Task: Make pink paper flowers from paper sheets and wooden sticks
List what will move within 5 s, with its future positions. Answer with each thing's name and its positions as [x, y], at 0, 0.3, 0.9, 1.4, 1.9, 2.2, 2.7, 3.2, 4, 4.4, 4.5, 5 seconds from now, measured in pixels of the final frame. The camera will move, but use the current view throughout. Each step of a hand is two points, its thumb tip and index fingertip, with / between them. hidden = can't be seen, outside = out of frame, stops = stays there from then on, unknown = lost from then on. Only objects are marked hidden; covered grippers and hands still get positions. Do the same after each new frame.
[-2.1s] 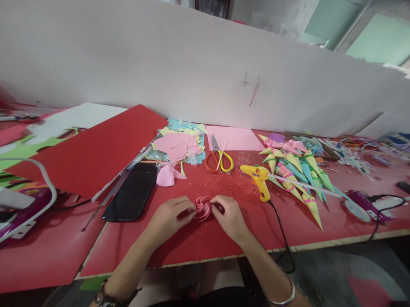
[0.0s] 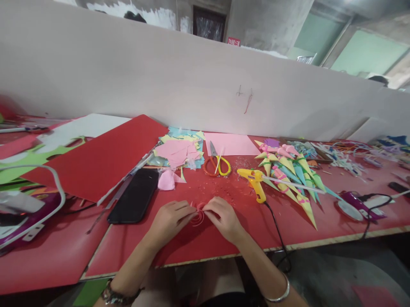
rolled pink paper flower: [199, 214] [198, 214] [199, 215] [198, 214] [199, 213] [199, 210] [196, 213] [190, 202] [192, 181] [192, 183] [192, 182] [187, 181]
left hand: [195, 212]/[194, 215] [197, 214]/[194, 216] [196, 210]/[194, 215] [196, 211]/[193, 216] [196, 210]/[196, 210] [202, 224]/[201, 193] [201, 220]/[204, 205] [196, 207]/[196, 193] [196, 183]/[196, 175] [200, 185]/[198, 180] [200, 184]/[198, 179] [200, 181]/[196, 181]
right hand: [205, 210]/[201, 214] [205, 212]/[201, 215] [206, 211]/[203, 215] [206, 211]/[203, 216] [207, 212]/[208, 215] [208, 211]/[208, 214] [205, 217]/[204, 216] [204, 213]/[205, 193] [191, 190]/[191, 174] stops

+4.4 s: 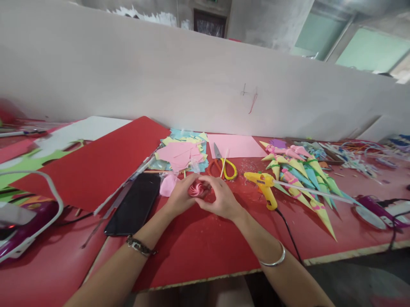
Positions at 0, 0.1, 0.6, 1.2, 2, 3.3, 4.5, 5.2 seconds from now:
rolled pink paper flower: [197, 189] [197, 188] [192, 187] [191, 186] [194, 189] [193, 179] [196, 192] [199, 189]
left hand: [206, 191]/[204, 185] [206, 189]/[203, 185] [205, 187]/[201, 186] [204, 188]/[200, 181] [206, 190]/[203, 191] [202, 183]/[200, 179] [199, 194]/[201, 191] [202, 193]/[203, 188]
right hand: [198, 200]/[197, 181] [198, 199]/[198, 178] [196, 198]/[198, 178] [200, 194]/[191, 185] [199, 194]/[196, 195] [205, 183]/[205, 186] [194, 200]/[190, 193] [195, 197]/[196, 189]

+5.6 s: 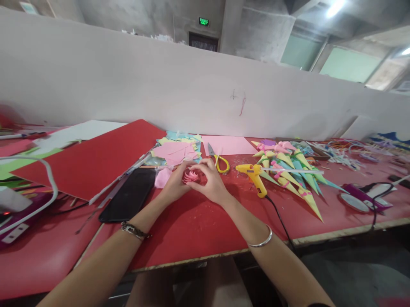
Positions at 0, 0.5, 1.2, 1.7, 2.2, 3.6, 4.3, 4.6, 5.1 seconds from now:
left hand: [197, 182]/[197, 167] [199, 180]/[196, 165] [199, 180]/[194, 161] [196, 183]/[198, 168] [195, 179]/[200, 167] [192, 169]/[195, 159] [190, 172]/[197, 157] [187, 174]/[195, 156] [190, 170]/[191, 153]
right hand: [188, 183]/[189, 171] [188, 183]/[188, 168] [189, 184]/[187, 164] [188, 184]/[189, 173] [191, 180]/[193, 173] [198, 170]/[195, 167] [197, 174]/[194, 169] stops

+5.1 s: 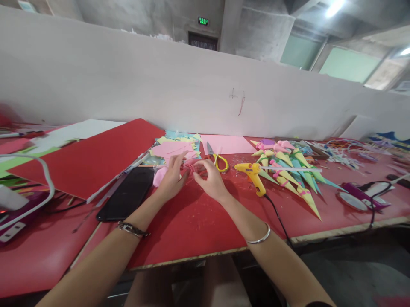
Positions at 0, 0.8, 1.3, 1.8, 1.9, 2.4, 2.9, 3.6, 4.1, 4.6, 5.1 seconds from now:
left hand: [189, 169]/[190, 152] [189, 167]/[188, 167] [189, 168]/[190, 169] [189, 170]/[190, 170] [188, 170]/[190, 170] [187, 171]/[190, 171] [191, 172]/[192, 173] [197, 176]/[197, 160] [196, 173]/[193, 170] [195, 172]/[193, 171] [193, 172]/[189, 168]
right hand: [195, 173]/[193, 168] [195, 171]/[193, 167] [196, 171]/[192, 167] [197, 173]/[191, 168] [197, 173]/[192, 169] [194, 179]/[187, 162] [193, 176]/[192, 163] [194, 178]/[190, 164] [196, 179]/[192, 159] [198, 181]/[188, 161] [195, 185]/[182, 162]

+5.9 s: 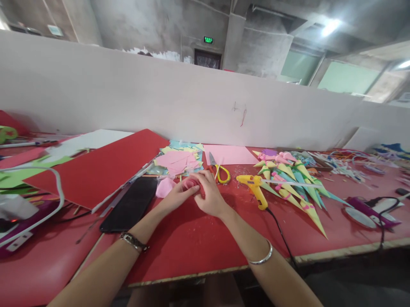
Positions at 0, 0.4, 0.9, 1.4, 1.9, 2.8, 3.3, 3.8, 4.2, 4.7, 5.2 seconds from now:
rolled pink paper flower: [190, 183] [192, 185] [192, 185] [190, 185] [189, 183] [190, 185] [189, 190] [190, 191] [189, 190] [190, 192] [193, 191]
left hand: [199, 186]/[196, 191] [191, 192]/[195, 191] [199, 189]/[198, 187] [197, 190]/[198, 179] [196, 186]/[196, 177] [195, 190]/[195, 179] [194, 191]/[194, 180] [194, 196]/[196, 180] [191, 192]/[193, 185] [193, 191]/[192, 191] [192, 190]/[193, 191]
right hand: [199, 194]/[188, 176] [193, 194]/[186, 181] [196, 190]/[195, 182] [195, 191]/[188, 180] [200, 182]/[197, 184] [202, 184]/[199, 186] [200, 189]/[198, 190] [201, 190]/[198, 190] [200, 190]/[198, 192] [202, 189]/[201, 190] [199, 194]/[194, 182]

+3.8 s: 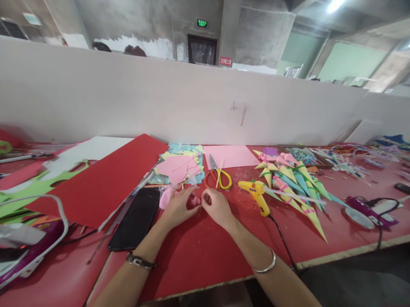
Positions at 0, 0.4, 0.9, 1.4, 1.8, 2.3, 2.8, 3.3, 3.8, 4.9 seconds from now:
left hand: [198, 206]/[199, 189] [195, 202]/[196, 194] [196, 201]/[195, 201] [196, 200]/[197, 200] [196, 200]/[196, 203] [194, 199]/[197, 202] [193, 199]/[198, 200] [194, 203]/[201, 196] [195, 204]/[202, 193] [193, 199]/[196, 198]
right hand: [204, 200]/[201, 200] [203, 200]/[202, 202] [205, 199]/[204, 200] [203, 204]/[197, 193] [197, 208]/[200, 194] [202, 205]/[196, 197] [200, 209]/[196, 192] [203, 204]/[199, 194] [204, 205]/[199, 193] [199, 204]/[195, 199]

